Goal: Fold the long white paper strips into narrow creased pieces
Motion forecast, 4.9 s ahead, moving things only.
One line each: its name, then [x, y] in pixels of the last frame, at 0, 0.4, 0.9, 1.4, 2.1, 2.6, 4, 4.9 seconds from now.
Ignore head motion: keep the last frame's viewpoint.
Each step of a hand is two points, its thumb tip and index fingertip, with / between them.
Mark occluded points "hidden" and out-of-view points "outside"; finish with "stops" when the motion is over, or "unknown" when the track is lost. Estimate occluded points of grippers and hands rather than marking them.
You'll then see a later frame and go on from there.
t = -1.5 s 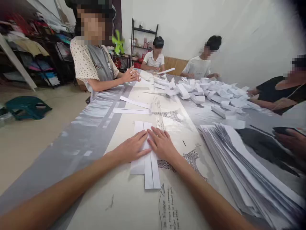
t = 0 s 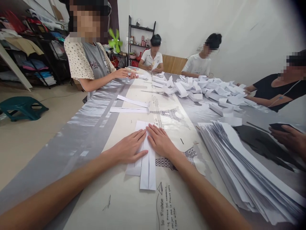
narrow folded white paper strip: [149, 155] [147, 149] [145, 146] [145, 145] [145, 144] [146, 144] [147, 144] [154, 138]
left hand: [149, 152]/[148, 134] [146, 149]/[146, 132] [146, 149]/[145, 131] [146, 149]/[145, 131] [146, 149]/[146, 131] [145, 148]/[146, 131] [145, 148]/[146, 131] [140, 135]/[143, 121]
right hand: [149, 136]/[146, 128] [144, 155]/[141, 150] [147, 174]/[145, 178] [147, 168]/[141, 164] [144, 188]/[138, 174] [140, 190]/[140, 172] [146, 183]/[142, 178] [165, 154]/[165, 156]

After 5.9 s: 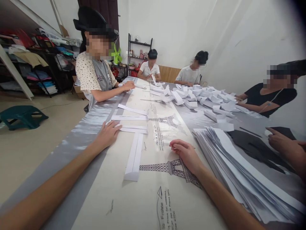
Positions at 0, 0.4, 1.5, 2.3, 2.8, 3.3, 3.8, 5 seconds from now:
narrow folded white paper strip: [131, 128] [132, 127] [127, 123] stops
folded white strip with curled end: [135, 153] [135, 153] [135, 153] [135, 153] [136, 159] [141, 172] stops
long white paper sheet: hidden hidden [234, 156] [178, 131] [159, 160] [152, 156] [146, 149] [144, 149]
left hand: [118, 129]/[123, 127] [124, 129]/[124, 129] [127, 132]/[124, 124] [124, 131]/[125, 126] [143, 135]/[141, 145] [145, 140]/[139, 147] [139, 134]/[135, 142] [136, 132]/[132, 142]
right hand: [174, 144]/[171, 145] [171, 146]/[170, 149] [218, 145]/[218, 148] [188, 126]/[182, 135] [160, 135]/[157, 129] [153, 145]/[157, 127] [153, 147]/[150, 135] [158, 140]/[147, 144]

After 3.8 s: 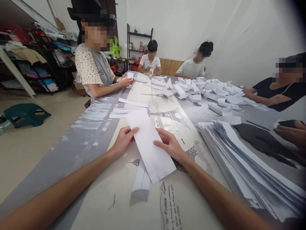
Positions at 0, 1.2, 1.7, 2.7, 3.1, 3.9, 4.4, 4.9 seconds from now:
long white paper sheet: [148, 144] [146, 144] [148, 146] [142, 135] [138, 130] [139, 122] [137, 122] [135, 125]
left hand: [140, 128]/[136, 136] [137, 126]/[133, 137] [129, 120]/[138, 136] [135, 126]/[130, 135] [130, 125]/[127, 127] [132, 123]/[125, 118] [127, 121]/[116, 117] [138, 126]/[137, 136]
right hand: [155, 141]/[152, 129] [160, 134]/[149, 138] [152, 146]/[150, 147] [154, 147]/[148, 136] [157, 140]/[153, 138] [161, 132]/[161, 140] [158, 134]/[159, 141] [158, 137]/[157, 138]

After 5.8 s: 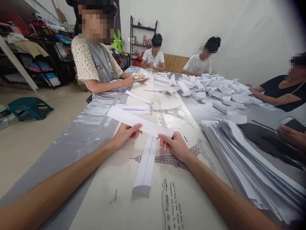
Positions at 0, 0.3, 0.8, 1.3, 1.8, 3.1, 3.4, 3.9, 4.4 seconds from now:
long white paper sheet: [139, 123] [142, 122] [152, 126] [162, 123] [167, 127] [150, 122] [154, 123] [168, 125] [172, 128]
left hand: [141, 124]/[140, 134] [129, 114]/[126, 123] [142, 125]/[141, 138] [139, 121]/[137, 131] [148, 136]/[145, 142] [144, 131]/[142, 138] [146, 138]/[143, 144] [144, 130]/[139, 138] [141, 124]/[140, 133]
right hand: [159, 135]/[160, 144] [160, 133]/[161, 141] [164, 129]/[164, 139] [169, 125]/[170, 134] [160, 133]/[164, 143] [168, 128]/[163, 133] [166, 129]/[160, 131] [168, 127]/[170, 138] [174, 126]/[178, 137]

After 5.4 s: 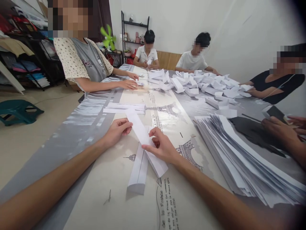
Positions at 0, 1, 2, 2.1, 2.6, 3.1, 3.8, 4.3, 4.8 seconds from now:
long white paper sheet: [145, 141] [144, 140] [141, 147] [141, 147] [145, 152] [147, 154] [151, 161] [146, 152] [145, 148]
left hand: [134, 124]/[127, 131] [134, 127]/[138, 121] [134, 124]/[136, 126] [134, 122]/[135, 126] [139, 131]/[132, 136] [137, 128]/[132, 138] [136, 125]/[134, 132] [131, 119]/[132, 116] [135, 122]/[136, 119]
right hand: [143, 147]/[149, 139] [144, 146]/[148, 147] [144, 145]/[148, 152] [144, 146]/[147, 152] [144, 142]/[148, 150] [144, 142]/[146, 149] [145, 142]/[151, 151] [143, 146]/[145, 150] [145, 141]/[150, 151]

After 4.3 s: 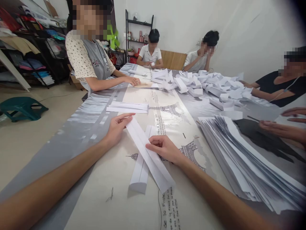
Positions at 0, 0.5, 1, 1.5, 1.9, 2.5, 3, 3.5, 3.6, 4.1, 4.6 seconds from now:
long white paper sheet: [148, 151] [147, 147] [142, 141] [141, 137] [138, 133] [138, 133] [137, 134] [137, 132] [137, 132] [134, 129] [131, 127]
left hand: [134, 118]/[135, 115] [138, 121]/[139, 118] [139, 124]/[133, 132] [142, 129]/[143, 132] [140, 124]/[138, 128] [147, 132]/[146, 134] [146, 136]/[140, 139] [144, 133]/[137, 138] stops
right hand: [146, 145]/[147, 150] [148, 140]/[152, 150] [147, 144]/[150, 142] [147, 143]/[152, 146] [148, 140]/[152, 143] [149, 140]/[153, 138] [148, 140]/[149, 140] [147, 142]/[148, 150] stops

